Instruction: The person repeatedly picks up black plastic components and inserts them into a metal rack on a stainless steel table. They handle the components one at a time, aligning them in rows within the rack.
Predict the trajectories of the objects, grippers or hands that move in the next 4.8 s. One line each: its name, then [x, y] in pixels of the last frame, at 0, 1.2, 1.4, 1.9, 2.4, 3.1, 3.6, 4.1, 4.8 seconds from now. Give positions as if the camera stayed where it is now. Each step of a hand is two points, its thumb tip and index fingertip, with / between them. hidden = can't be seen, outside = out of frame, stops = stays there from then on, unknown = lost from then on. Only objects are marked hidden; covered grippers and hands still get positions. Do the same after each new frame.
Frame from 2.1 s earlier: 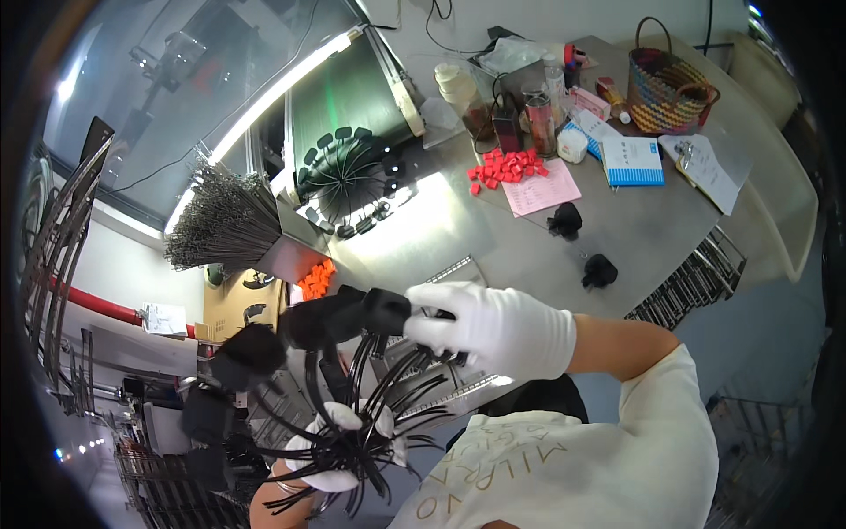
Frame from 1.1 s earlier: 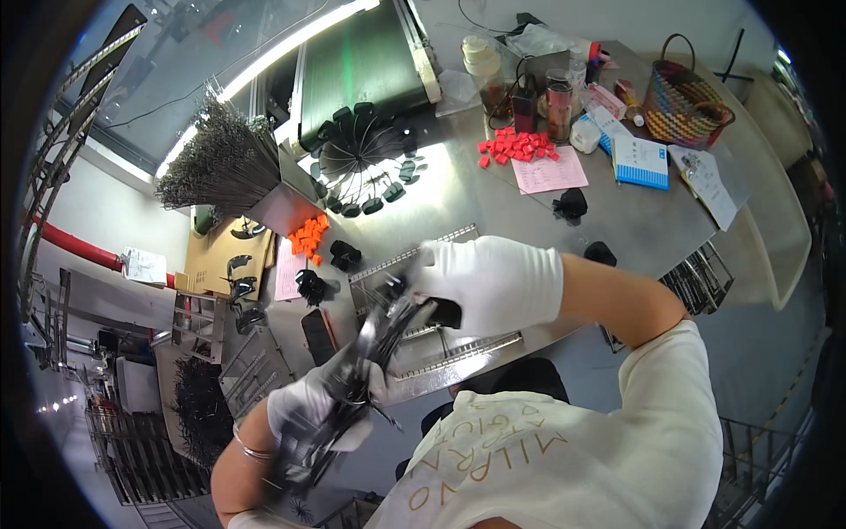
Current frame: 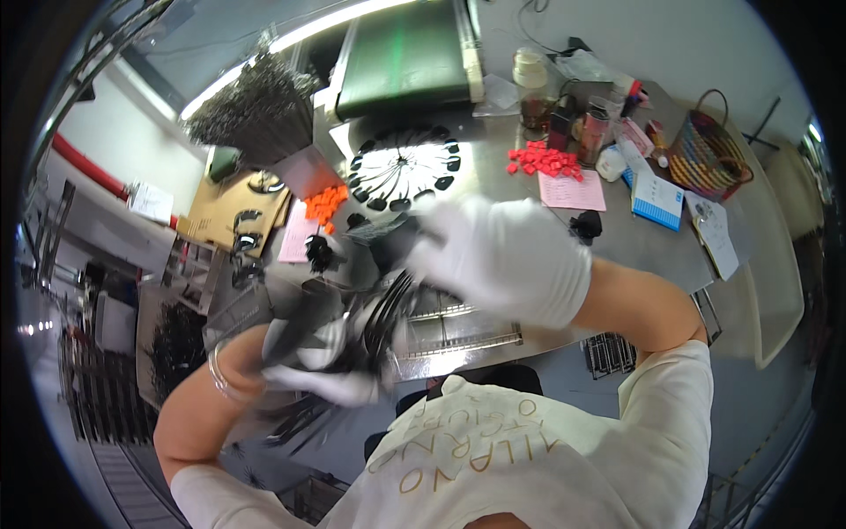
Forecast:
black radial plastic sprue with lenses: [346, 331] [396, 210] [398, 230] hidden hidden hidden hidden hidden hidden
stack of small black lenses: hidden [370, 360] [379, 357] [387, 368] [413, 355] [363, 241] [375, 241] [393, 238] [394, 233]
stack of small black lenses: hidden hidden hidden hidden hidden [362, 306] [346, 303] [388, 284] hidden
left hand: [363, 390]/[397, 340] [414, 251]/[407, 181] [421, 260]/[418, 205] [238, 356]/[235, 353] [459, 369]/[465, 357] [392, 300]/[407, 302] [373, 300]/[389, 306] [413, 298]/[423, 284] [388, 278]/[385, 235]
right hand: [451, 273]/[434, 257] [410, 327]/[390, 321] [397, 349]/[376, 348] [429, 377]/[393, 350] [430, 331]/[417, 300] [394, 259]/[393, 232] [419, 261]/[403, 246] [424, 269]/[416, 233] [409, 264]/[399, 252]

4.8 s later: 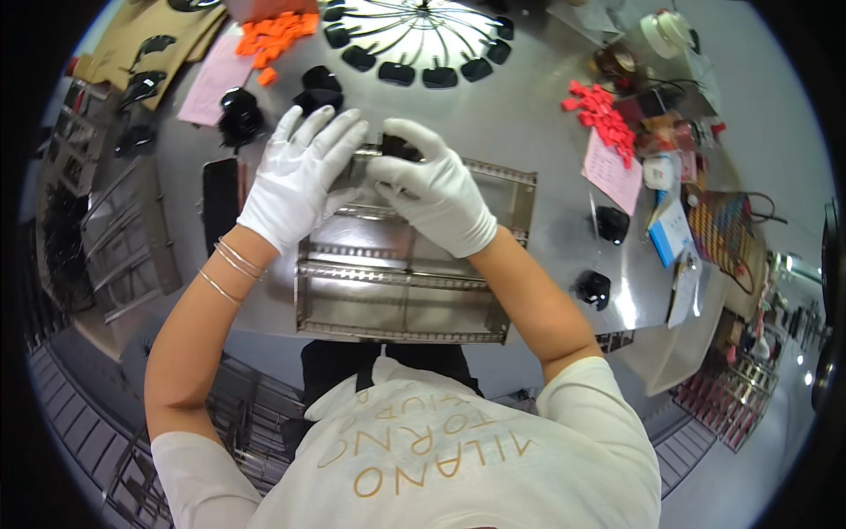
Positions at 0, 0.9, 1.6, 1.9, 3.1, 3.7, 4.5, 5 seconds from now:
stack of small black lenses: [399, 149] [527, 181] hidden hidden [493, 219] stops
thin metal rod: hidden hidden hidden hidden hidden [270, 203] [257, 181] [370, 166]
slotted metal rack: [412, 251] [412, 251] [412, 251] [433, 257] [455, 235] [452, 261] stops
left hand: [345, 189]/[365, 124] [444, 192]/[485, 140] [513, 204]/[553, 174] [524, 186]/[548, 153] unknown
right hand: [388, 184]/[383, 167] [516, 196]/[519, 157] [424, 346]/[434, 332] [442, 352]/[456, 338] [458, 343]/[475, 319] [350, 196]/[346, 152] [356, 195]/[340, 148] [379, 194]/[358, 146]

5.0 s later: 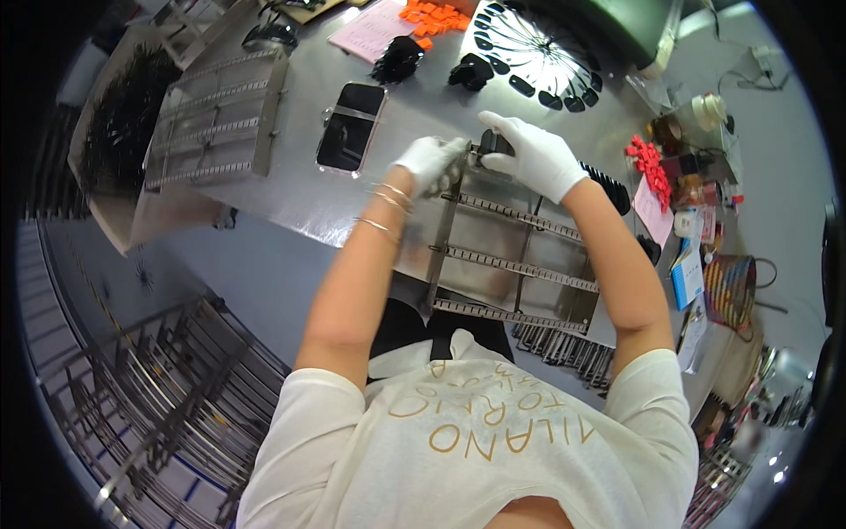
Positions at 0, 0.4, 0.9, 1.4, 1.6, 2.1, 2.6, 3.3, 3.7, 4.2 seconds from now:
black radial plastic sprue with lenses: [539, 50] [539, 50] [539, 50] [535, 58] [549, 59] [587, 214] hidden hidden hidden hidden
thin metal rod: [469, 148] [433, 144] [526, 167] hidden hidden hidden hidden hidden hidden hidden
slotted metal rack: [522, 245] [522, 245] [518, 241] [527, 238] [526, 230] [525, 225] hidden hidden hidden hidden
slotted metal rack: [215, 122] [215, 122] [215, 122] [215, 122] [215, 122] [215, 122] [219, 131] [237, 133] stops
curved black visor lens: hidden hidden hidden hidden hidden hidden hidden [202, 85] [199, 86] [204, 117]
curved black visor lens: hidden hidden hidden hidden hidden hidden hidden [152, 128] [117, 185] [146, 159]
left hand: [442, 129]/[442, 146] [407, 120]/[416, 139] [450, 158]/[445, 135] [450, 185]/[440, 154] [459, 182]/[451, 156] [471, 168]/[466, 137] [233, 133]/[227, 109] [177, 103]/[198, 107] [135, 171]/[144, 177] [123, 177]/[135, 185]
right hand: [491, 160]/[486, 118] [547, 181]/[545, 142] [603, 158]/[591, 163] [525, 37]/[527, 44] [565, 50]/[566, 57] [624, 141]/[615, 138] outside [214, 86]/[203, 80] [196, 80]/[206, 90] [199, 107]/[214, 116]

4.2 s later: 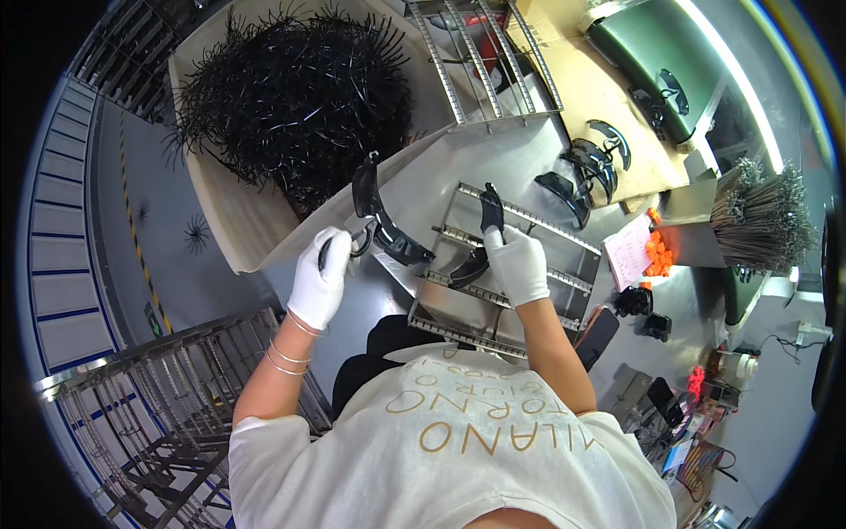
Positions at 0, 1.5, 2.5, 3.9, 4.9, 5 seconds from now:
curved black visor lens: [381, 225] hidden [495, 238] stops
curved black visor lens: [564, 196] [564, 196] [523, 249] hidden [504, 242] [504, 242]
curved black visor lens: [591, 169] [591, 169] [357, 180] hidden [512, 247] [512, 247]
curved black visor lens: [599, 164] [599, 164] [599, 164] [654, 241] [526, 252] [526, 252]
curved black visor lens: [612, 139] [612, 139] [612, 139] [574, 159] [527, 257] [522, 255]
left hand: [345, 236]/[350, 247] [490, 243]/[502, 212] [430, 228]/[426, 238] [505, 231]/[525, 205] [418, 190]/[433, 178] [479, 205]/[484, 190]
right hand: [487, 224]/[491, 242] [497, 227]/[499, 218] [521, 241]/[527, 232] [651, 218]/[614, 205] [539, 242]/[542, 247] [535, 237]/[538, 243]

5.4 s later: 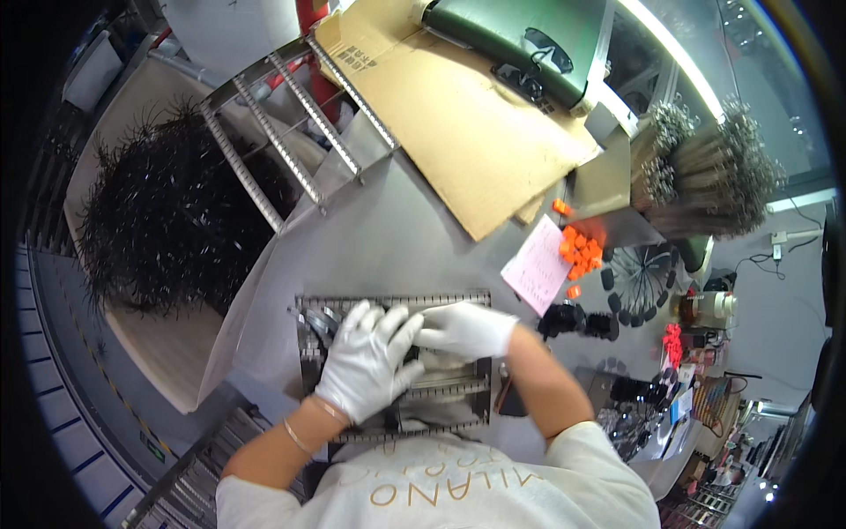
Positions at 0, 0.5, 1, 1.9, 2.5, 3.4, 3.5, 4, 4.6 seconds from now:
black radial plastic sprue with lenses: [623, 447] [623, 447] [623, 447] [623, 447] [650, 438] [680, 387] [663, 306] [652, 291] [714, 482]
black radial plastic sprue with lenses: [640, 278] [640, 278] [640, 278] [640, 278] [640, 278] [640, 278] [640, 278] [638, 286] [700, 464]
slotted metal rack: [394, 364] [394, 364] [394, 364] [394, 364] [405, 363] [369, 343] stops
curved black visor lens: [411, 339] [411, 348] [412, 360] [412, 360] hidden hidden hidden hidden hidden
curved black visor lens: [521, 85] [467, 134] [485, 349] [412, 323] hidden hidden hidden hidden hidden
curved black visor lens: [549, 49] [466, 82] [240, 402] [443, 346] hidden hidden hidden hidden hidden
left hand: [415, 367]/[417, 316] [423, 378]/[417, 330] [334, 373]/[343, 374] [191, 352]/[201, 324] [436, 365]/[452, 327] [548, 437]/[551, 403] [553, 441]/[556, 407] [559, 429]/[573, 407] [690, 462]/[723, 415]
right hand: [421, 334]/[422, 334] [474, 149]/[488, 127] [472, 331]/[482, 315] [435, 306]/[444, 302] [632, 441]/[626, 437] [683, 379]/[685, 370] [655, 309]/[651, 304] [639, 295]/[637, 291] [671, 460]/[697, 448]

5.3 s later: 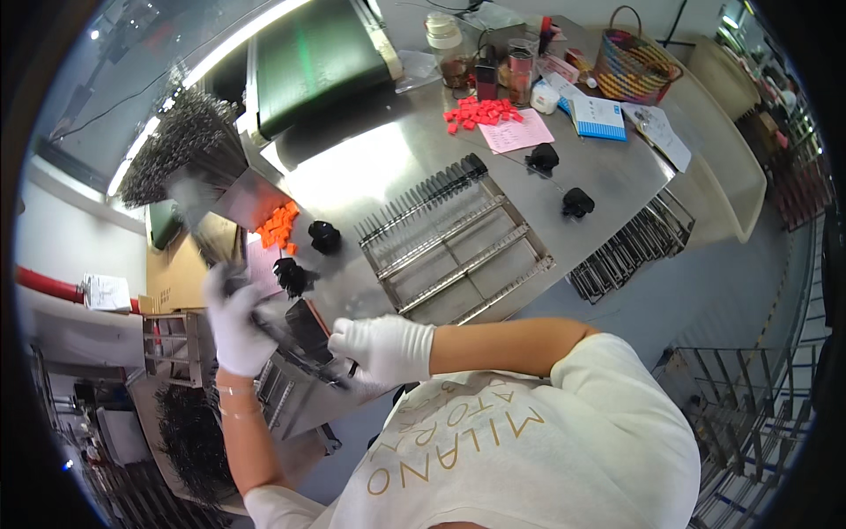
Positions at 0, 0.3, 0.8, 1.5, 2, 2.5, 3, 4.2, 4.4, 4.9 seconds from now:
black radial plastic sprue with lenses: [258, 304] [332, 263] [278, 258] [178, 334] [192, 355] [179, 345] [176, 356] [251, 403] [330, 381] [305, 364]
black radial plastic sprue with lenses: [258, 304] [328, 266] [274, 266] [190, 332] [204, 351] [193, 341] [200, 346] [286, 390] [347, 375] [322, 357]
left hand: [261, 310]/[253, 293] [306, 272]/[312, 235] [270, 260]/[259, 238] [205, 320]/[187, 305] [219, 354]/[165, 346] [205, 362]/[157, 343] [221, 363]/[162, 331] [290, 444]/[254, 372] [349, 434]/[341, 387] [329, 391]/[317, 373]
right hand: [338, 373]/[338, 359] [391, 328]/[374, 316] [568, 213]/[558, 189] [336, 352]/[327, 343] [337, 379]/[322, 377] [410, 355]/[393, 360] [374, 262]/[365, 236] [362, 252]/[326, 221] [415, 297]/[397, 296] [390, 271]/[355, 261]

